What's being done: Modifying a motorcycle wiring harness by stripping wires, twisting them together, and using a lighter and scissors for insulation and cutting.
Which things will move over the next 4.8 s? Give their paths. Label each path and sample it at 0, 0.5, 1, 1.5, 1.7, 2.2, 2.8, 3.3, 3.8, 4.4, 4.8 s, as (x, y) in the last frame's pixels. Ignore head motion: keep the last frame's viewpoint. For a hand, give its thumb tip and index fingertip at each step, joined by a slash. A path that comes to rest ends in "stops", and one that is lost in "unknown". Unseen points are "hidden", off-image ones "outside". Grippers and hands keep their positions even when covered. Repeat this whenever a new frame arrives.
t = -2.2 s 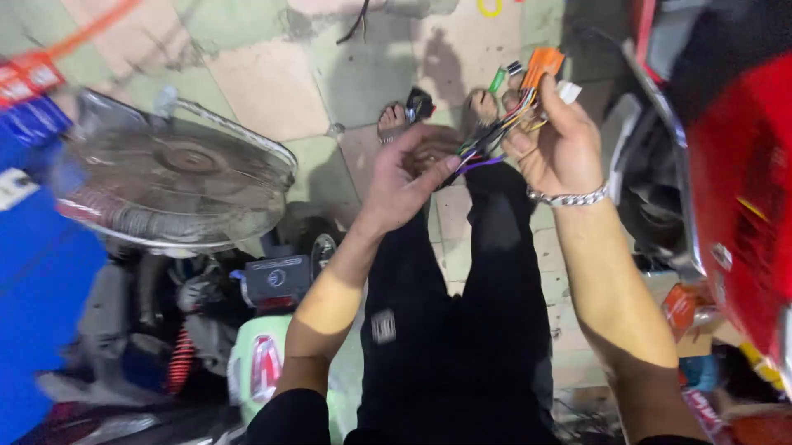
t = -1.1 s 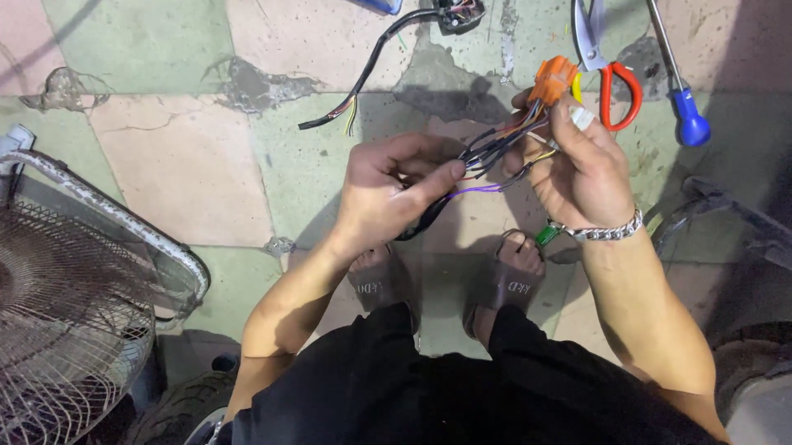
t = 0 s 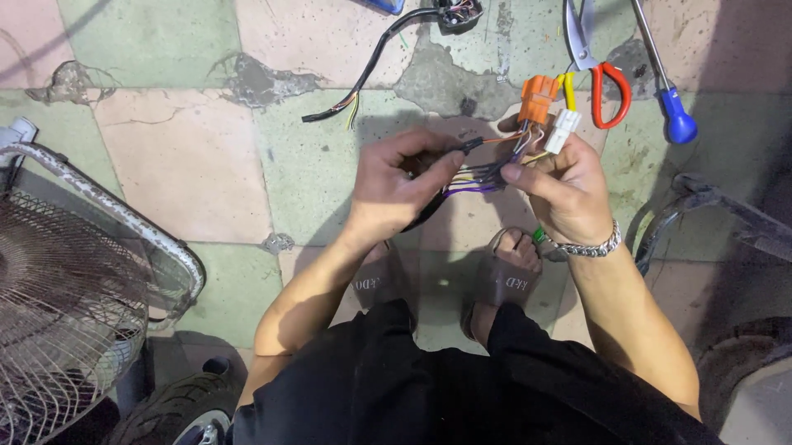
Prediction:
wiring harness with black switch and orange and white connectors: (476, 173) (481, 177) (477, 171) (474, 169) (470, 170) (470, 174) (456, 169) (460, 163) (464, 171) (476, 172) (476, 174)
left hand: (460, 163)/(456, 150) (471, 174)/(470, 156) (463, 175)/(461, 166) (461, 179)/(443, 151) (462, 181)/(442, 156) (467, 188)/(449, 167) (444, 170)/(441, 161) (449, 163)/(444, 156) (455, 170)/(454, 161) (463, 168)/(463, 165) (464, 169)/(464, 163)
right hand: (502, 174)/(519, 133) (506, 176)/(511, 143) (491, 175)/(508, 145) (488, 169)/(509, 142) (484, 175)/(505, 146) (473, 173)/(494, 153) (456, 171)/(471, 170) (486, 173)/(531, 129) (461, 180)/(476, 168) (501, 171)/(495, 156) (494, 170)/(494, 159)

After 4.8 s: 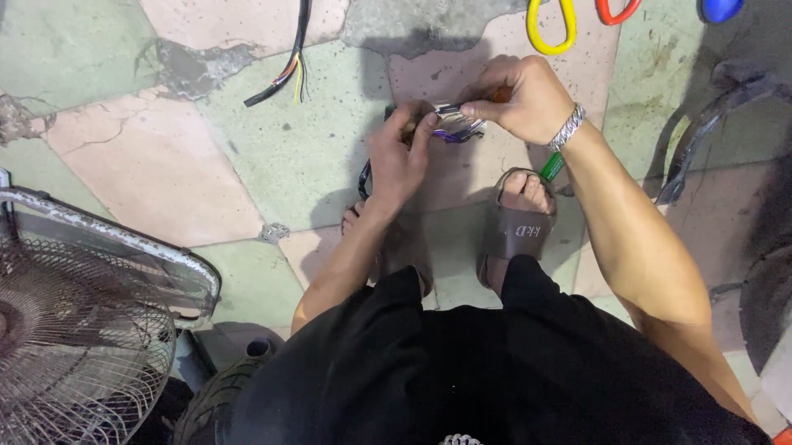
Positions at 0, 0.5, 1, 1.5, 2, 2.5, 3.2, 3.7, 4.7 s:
green lighter: (552, 166) (556, 156) (519, 112) (486, 123) (485, 120) (485, 123) (483, 129) (489, 118) (483, 125)
left hand: (431, 120)/(430, 112) (424, 110)/(426, 109) (448, 125)/(450, 123) stops
right hand: (470, 111)/(467, 98) (544, 159)/(578, 147) (532, 122)/(514, 95) (467, 127)/(477, 128) (464, 122)/(481, 129) (465, 123)/(480, 129) (462, 129)/(478, 132) (469, 117)/(484, 115) (465, 130)/(478, 122)

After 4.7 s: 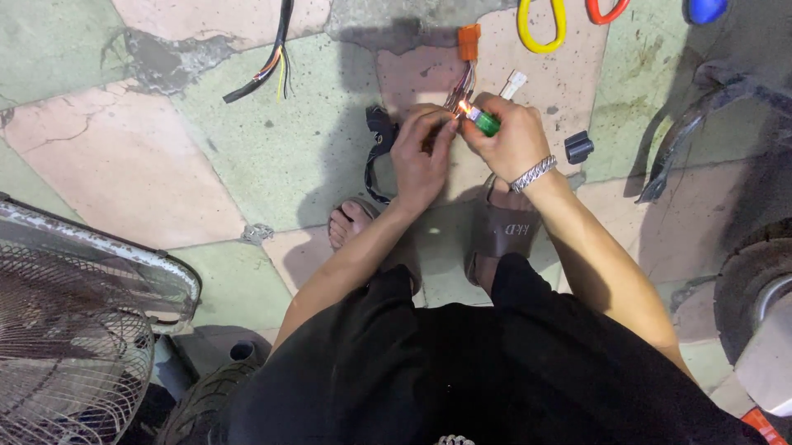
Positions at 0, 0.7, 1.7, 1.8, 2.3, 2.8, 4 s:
green lighter: (483, 120) (482, 125) (569, 79) (574, 83) stops
left hand: (455, 121)/(454, 117) (455, 121)/(452, 115) (449, 122)/(446, 112) (440, 113)/(439, 110) (448, 121)/(441, 117) (447, 119)/(439, 115) (438, 98)/(437, 80)
right hand: (465, 125)/(477, 117) (461, 126)/(479, 126) (564, 87)/(593, 53) (530, 121)/(521, 118) (484, 107)/(484, 105) (494, 115)/(497, 110) (491, 105)/(487, 95)

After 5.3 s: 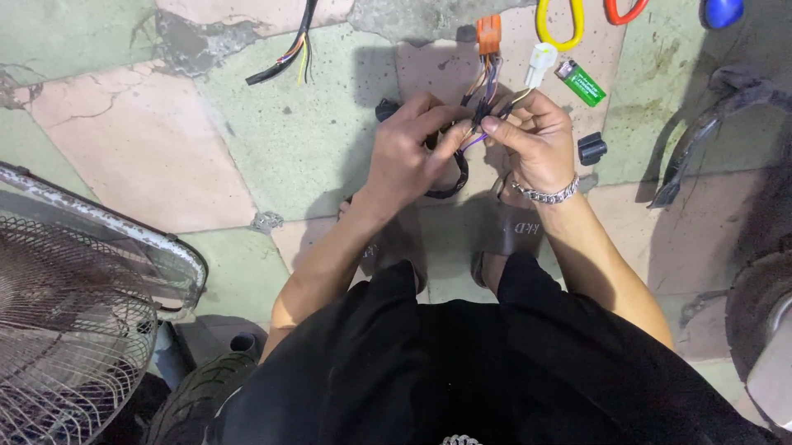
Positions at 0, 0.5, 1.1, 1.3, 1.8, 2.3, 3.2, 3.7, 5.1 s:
wiring harness with black switch and orange and white connectors: (475, 126) (475, 127) (475, 137) (474, 141) (457, 139) (464, 144) (461, 149) (450, 142) (505, 128)
left hand: (467, 124)/(465, 117) (472, 127)/(464, 117) (467, 134)/(453, 108) (460, 137)/(450, 100) (436, 123)/(426, 93) (458, 142)/(437, 103) (445, 150)/(441, 106) (434, 135)/(428, 89) (375, 83)/(372, 63)
right hand: (490, 124)/(507, 115) (488, 129)/(510, 115) (491, 135)/(511, 120) (499, 135)/(514, 110) (499, 130)/(516, 117) (479, 147)/(500, 128) (487, 155)/(507, 137) (507, 130)/(500, 108) (518, 126)/(533, 102)

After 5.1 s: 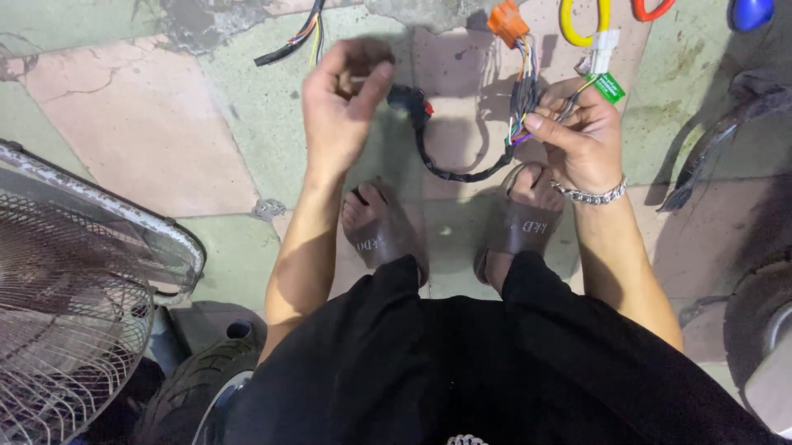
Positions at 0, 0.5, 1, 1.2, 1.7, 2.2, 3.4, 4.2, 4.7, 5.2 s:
wiring harness with black switch and orange and white connectors: (517, 126) (516, 131) (531, 120) (560, 112) (587, 107) (578, 111) (580, 112) (604, 139) stops
left hand: (389, 73)/(387, 52) (468, 129)/(476, 112) (442, 122)/(409, 79) (439, 107)/(414, 107) (409, 102)/(418, 135) (417, 108)/(423, 150) (421, 128)/(448, 121) (423, 141)/(420, 105) (416, 133)/(414, 128) (425, 147)/(413, 133)
right hand: (531, 124)/(548, 100) (530, 127)/(552, 108) (555, 103)/(572, 87) (590, 85)/(605, 72) (641, 65)/(658, 58) (625, 67)/(645, 62) (632, 67)/(652, 62) (657, 119)/(695, 106) (650, 126)/(686, 119) (648, 128)/(686, 119)

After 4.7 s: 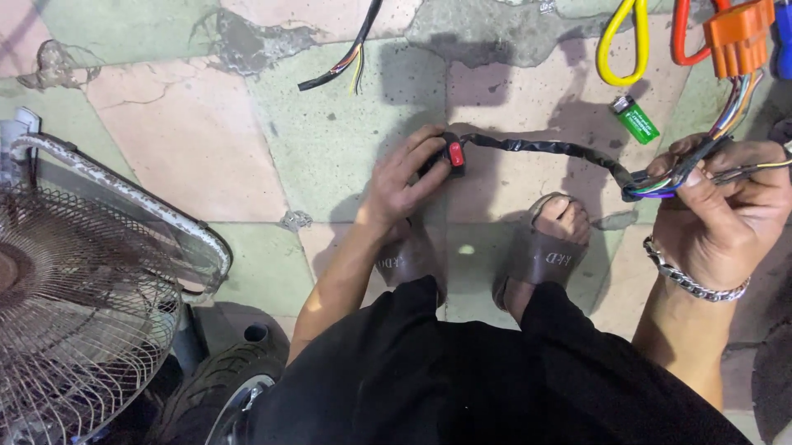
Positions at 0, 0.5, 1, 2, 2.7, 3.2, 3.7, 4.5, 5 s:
wiring harness with black switch and orange and white connectors: (625, 182) (629, 182) (620, 182) (625, 169) (611, 170) (618, 171) (591, 180) (548, 183) (535, 183)
left hand: (447, 161)/(446, 157) (455, 174)/(445, 161) (454, 179)/(448, 157) (441, 170)/(447, 122) (447, 187)/(457, 137) (444, 181)/(453, 146) (438, 172)/(445, 144) (434, 163)/(433, 124) (524, 178)/(516, 150)
right hand: (684, 173)/(722, 169) (681, 174)/(722, 169) (670, 168)/(705, 168) (680, 140)/(702, 138) (670, 135)/(692, 132) (669, 137)/(690, 135) (631, 157)/(657, 145) (572, 172)/(597, 166) (551, 180)/(573, 166)

